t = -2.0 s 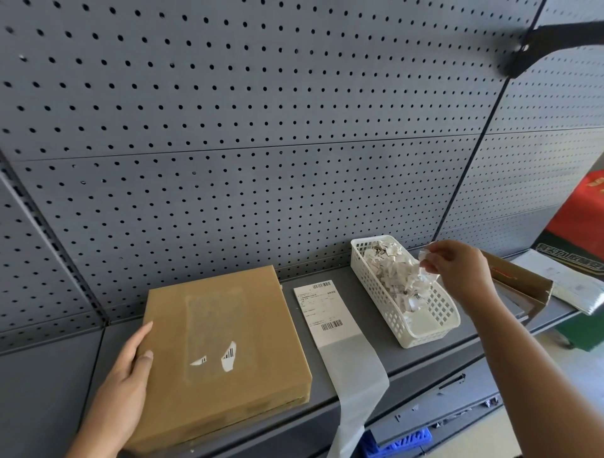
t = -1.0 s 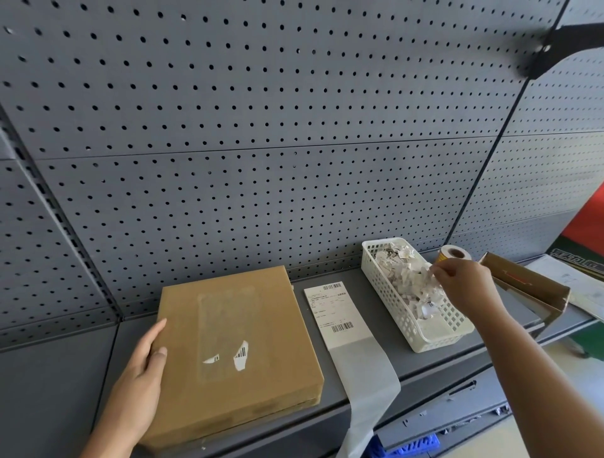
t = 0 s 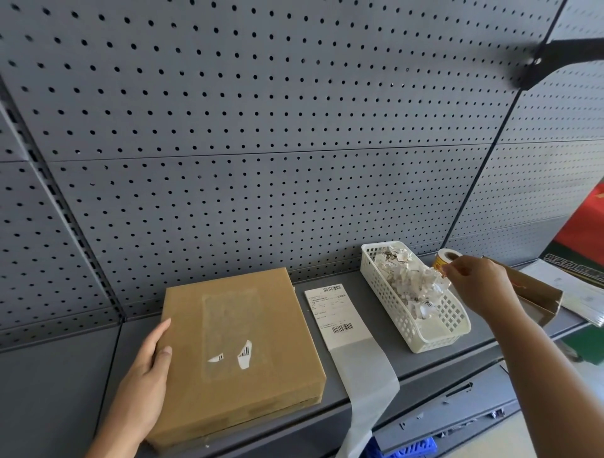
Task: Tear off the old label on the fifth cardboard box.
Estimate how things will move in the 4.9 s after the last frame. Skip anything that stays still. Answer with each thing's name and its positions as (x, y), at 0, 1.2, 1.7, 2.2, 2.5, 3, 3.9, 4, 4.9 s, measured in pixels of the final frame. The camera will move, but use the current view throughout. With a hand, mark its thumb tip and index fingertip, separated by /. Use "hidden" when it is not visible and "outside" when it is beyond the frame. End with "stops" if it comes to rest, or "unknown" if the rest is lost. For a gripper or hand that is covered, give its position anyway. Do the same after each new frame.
right hand: (448, 268)/(450, 282) (248, 357)/(248, 352) (243, 363)/(247, 363) (243, 358)/(248, 359) (245, 360)/(248, 362) (238, 360)/(247, 362) (253, 352)/(252, 355) (247, 361)/(251, 358) (243, 358)/(244, 358)

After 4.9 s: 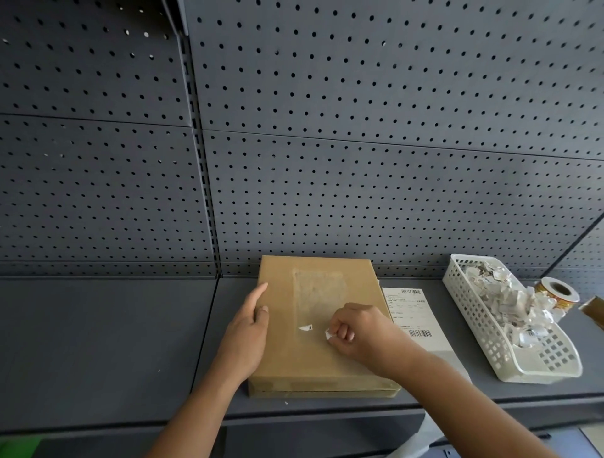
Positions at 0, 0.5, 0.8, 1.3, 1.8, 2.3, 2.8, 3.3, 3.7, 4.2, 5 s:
torn barcode label scrap: (329, 334) (329, 332) (328, 332) (334, 327) (349, 304) hidden hidden hidden (344, 331) (340, 333) (333, 338)
right hand: (331, 334)/(331, 335) (340, 324)/(339, 329) (331, 330)/(335, 335) (343, 319)/(342, 324) (359, 307)/(356, 310) (352, 320)/(336, 329) (355, 323)/(338, 331) (356, 322)/(339, 329) (346, 324)/(339, 326) (345, 328)/(343, 332) (344, 330)/(340, 333)

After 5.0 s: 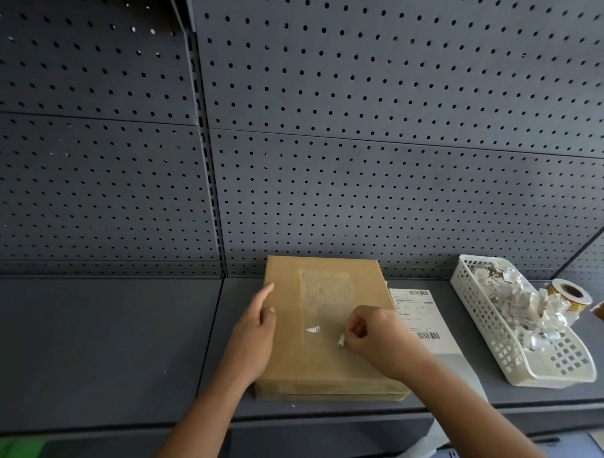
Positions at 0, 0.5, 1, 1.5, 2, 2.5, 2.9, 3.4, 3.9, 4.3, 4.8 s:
torn barcode label scrap: (342, 340) (341, 340) (339, 326) (304, 327) (304, 329) (309, 330) stops
right hand: (352, 333)/(349, 336) (349, 334)/(350, 340) (339, 324)/(345, 323) (320, 326)/(307, 329) (314, 327)/(305, 331) (316, 327)/(310, 334) (316, 326)/(312, 334) (318, 325)/(312, 332) (325, 320)/(319, 329) (322, 325)/(315, 334) (322, 327)/(315, 336)

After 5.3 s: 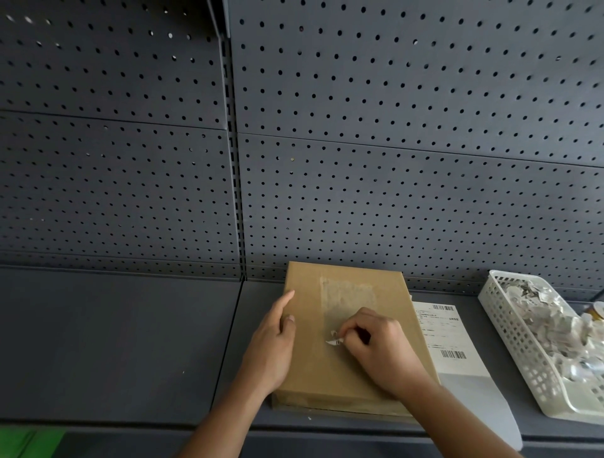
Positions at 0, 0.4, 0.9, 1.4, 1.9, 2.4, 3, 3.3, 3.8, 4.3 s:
torn barcode label scrap: (334, 334) (344, 324) (471, 307) (601, 338) (602, 331) (584, 333) (580, 343) hidden hidden hidden
right hand: (347, 334)/(339, 342) (356, 323)/(349, 328) (480, 311)/(477, 316) outside outside (598, 334)/(585, 332) (580, 347)/(580, 339) outside (461, 309)/(465, 314) (363, 318)/(354, 318)

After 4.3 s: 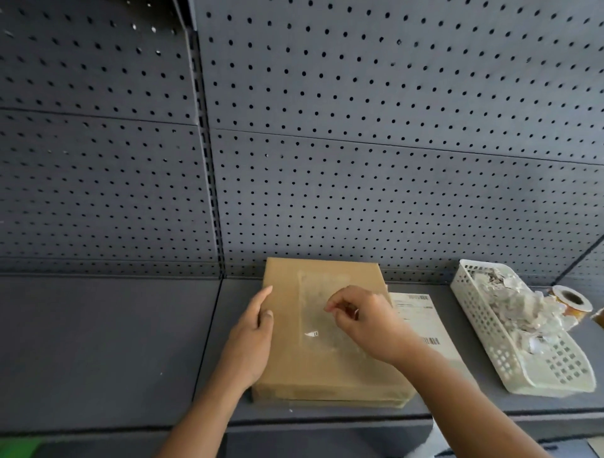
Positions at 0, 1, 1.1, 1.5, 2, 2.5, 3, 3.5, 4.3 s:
right hand: (336, 310)/(328, 311) (327, 329)/(315, 335) (325, 331)/(313, 338) (323, 332)/(312, 340) (323, 333)/(314, 341) (327, 329)/(317, 334) (310, 326)/(312, 326) (314, 328)/(314, 333) (317, 323)/(312, 329)

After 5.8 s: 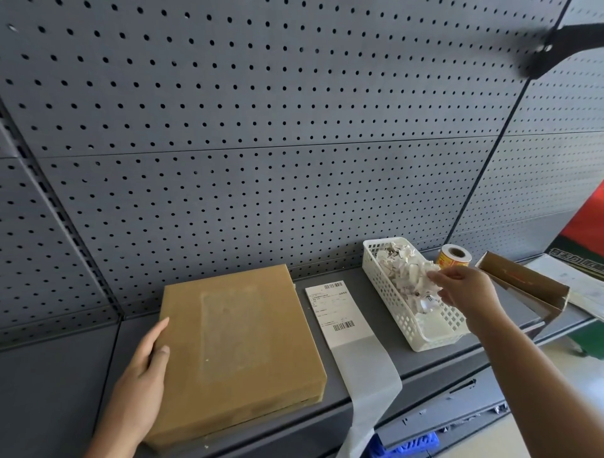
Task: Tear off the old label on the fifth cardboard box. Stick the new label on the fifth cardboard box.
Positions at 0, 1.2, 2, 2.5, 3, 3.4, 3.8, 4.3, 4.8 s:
new white shipping label: (338, 313) (335, 311) (343, 284) (353, 287) (354, 282) (363, 286) (382, 287) (405, 267) (441, 252)
long label backing strip: (372, 383) (370, 408) (377, 391) (381, 391) (380, 386) (382, 376) (384, 374) (378, 362) (369, 359)
left hand: (167, 340)/(174, 313) (183, 342)/(186, 314) (351, 303)/(351, 305) (352, 314)/(360, 314) (350, 323)/(353, 327) (352, 296)/(351, 315) (363, 300)/(356, 313) (372, 288)/(361, 294) (361, 294)/(358, 306)
right hand: (428, 275)/(433, 280) (345, 354)/(350, 330) (366, 325)/(367, 304) (366, 323)/(363, 309) (370, 300)/(369, 308) (389, 275)/(388, 285) (414, 262)/(413, 273) (434, 238)/(429, 246) (488, 212)/(481, 217)

